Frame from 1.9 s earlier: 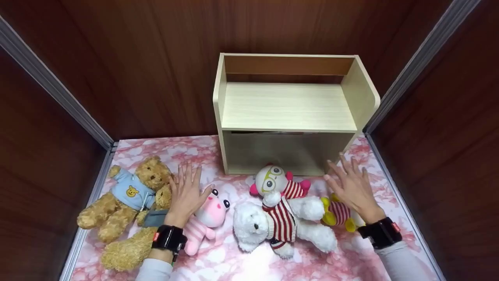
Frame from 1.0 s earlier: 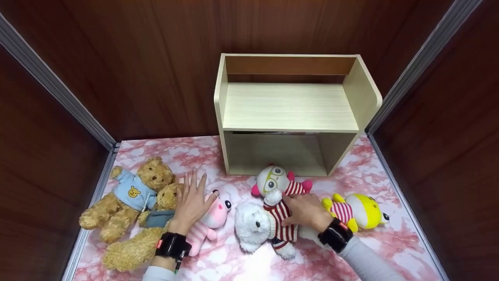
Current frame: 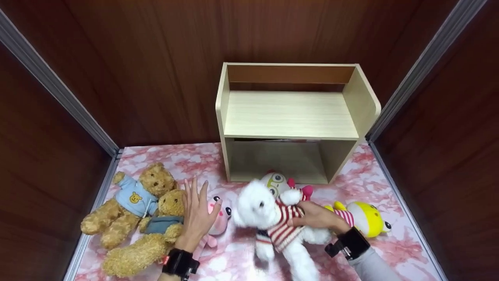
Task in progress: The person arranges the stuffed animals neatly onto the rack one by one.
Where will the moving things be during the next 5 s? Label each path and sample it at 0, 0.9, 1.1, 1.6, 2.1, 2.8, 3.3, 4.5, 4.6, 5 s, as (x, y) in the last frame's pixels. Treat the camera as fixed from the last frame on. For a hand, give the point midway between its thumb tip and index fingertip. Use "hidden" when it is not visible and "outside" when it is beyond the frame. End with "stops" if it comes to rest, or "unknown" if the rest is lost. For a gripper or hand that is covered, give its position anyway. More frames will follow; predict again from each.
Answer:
white teddy bear in red-striped sweater: (282, 224) (269, 191) (267, 192) (268, 190) (279, 188) (298, 173) (301, 160) (305, 150) stops
left hand: (218, 188) (265, 197) (263, 200) (263, 198) (257, 189) (255, 202) (261, 213) (262, 222) stops
right hand: (291, 213) (284, 191) (288, 193) (277, 196) (290, 187) (310, 175) (314, 158) (315, 148) stops

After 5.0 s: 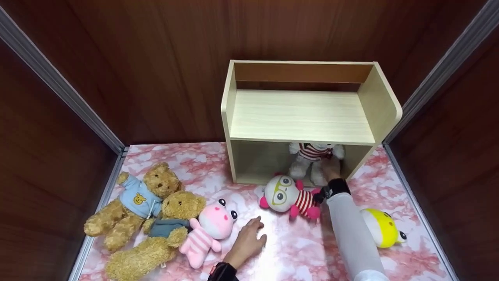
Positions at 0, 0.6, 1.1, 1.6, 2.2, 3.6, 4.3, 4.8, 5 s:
tan teddy bear in dark blue-grey shirt: (167, 229) (167, 229) (167, 229) (167, 229) (167, 229) (174, 227) (174, 224) (183, 211) (202, 208)
left hand: (269, 229) (269, 231) (269, 231) (270, 233) (269, 223) (192, 196) (180, 193) (184, 179) (198, 175)
right hand: (326, 153) (315, 168) (321, 167) (310, 180) (298, 202) (316, 202) (318, 201) (313, 198) (310, 195)

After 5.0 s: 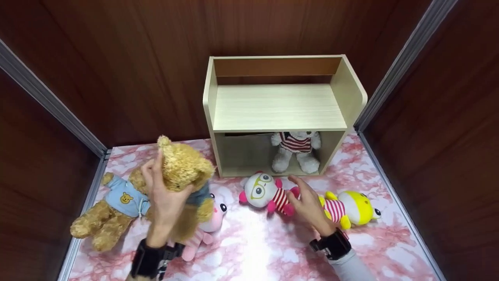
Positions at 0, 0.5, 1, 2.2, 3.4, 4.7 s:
tan teddy bear in dark blue-grey shirt: (189, 197) (239, 189) (256, 184) (255, 193) (260, 149) (258, 144)
left hand: (184, 166) (230, 165) (247, 162) (248, 180) (247, 199) (250, 197)
right hand: (292, 181) (258, 185) (266, 173) (266, 183) (274, 147) (275, 137)

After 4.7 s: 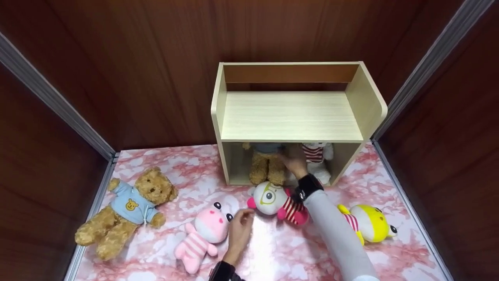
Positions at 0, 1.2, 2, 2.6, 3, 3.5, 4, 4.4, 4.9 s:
left hand: (258, 208) (280, 171) (249, 182) (219, 179) (192, 183) (145, 184) (119, 199) (124, 211) (128, 210)
right hand: (285, 145) (283, 168) (294, 168) (305, 172) (311, 175) (329, 180) (340, 184) (347, 185) (346, 185)

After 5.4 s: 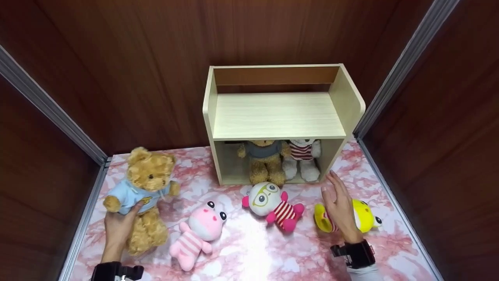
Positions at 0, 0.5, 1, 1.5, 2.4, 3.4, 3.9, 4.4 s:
brown teddy bear in light blue hoodie: (143, 200) (181, 198) (222, 199) (239, 202) (227, 205) (224, 204) (235, 190) (241, 167)
left hand: (137, 199) (177, 193) (222, 197) (239, 200) (229, 202) (227, 202) (239, 189) (244, 170)
right hand: (329, 178) (324, 178) (302, 178) (268, 185) (260, 183) (263, 174) (269, 175) unknown

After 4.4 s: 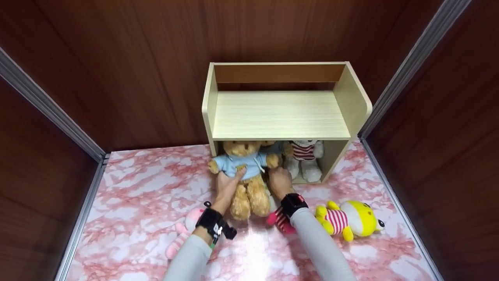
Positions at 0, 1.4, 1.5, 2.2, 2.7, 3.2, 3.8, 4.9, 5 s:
brown teddy bear in light blue hoodie: (242, 168) (240, 153) stops
left hand: (245, 170) (259, 162) (257, 161) (258, 168) (260, 192) (252, 203) (217, 201) (192, 210) (192, 210)

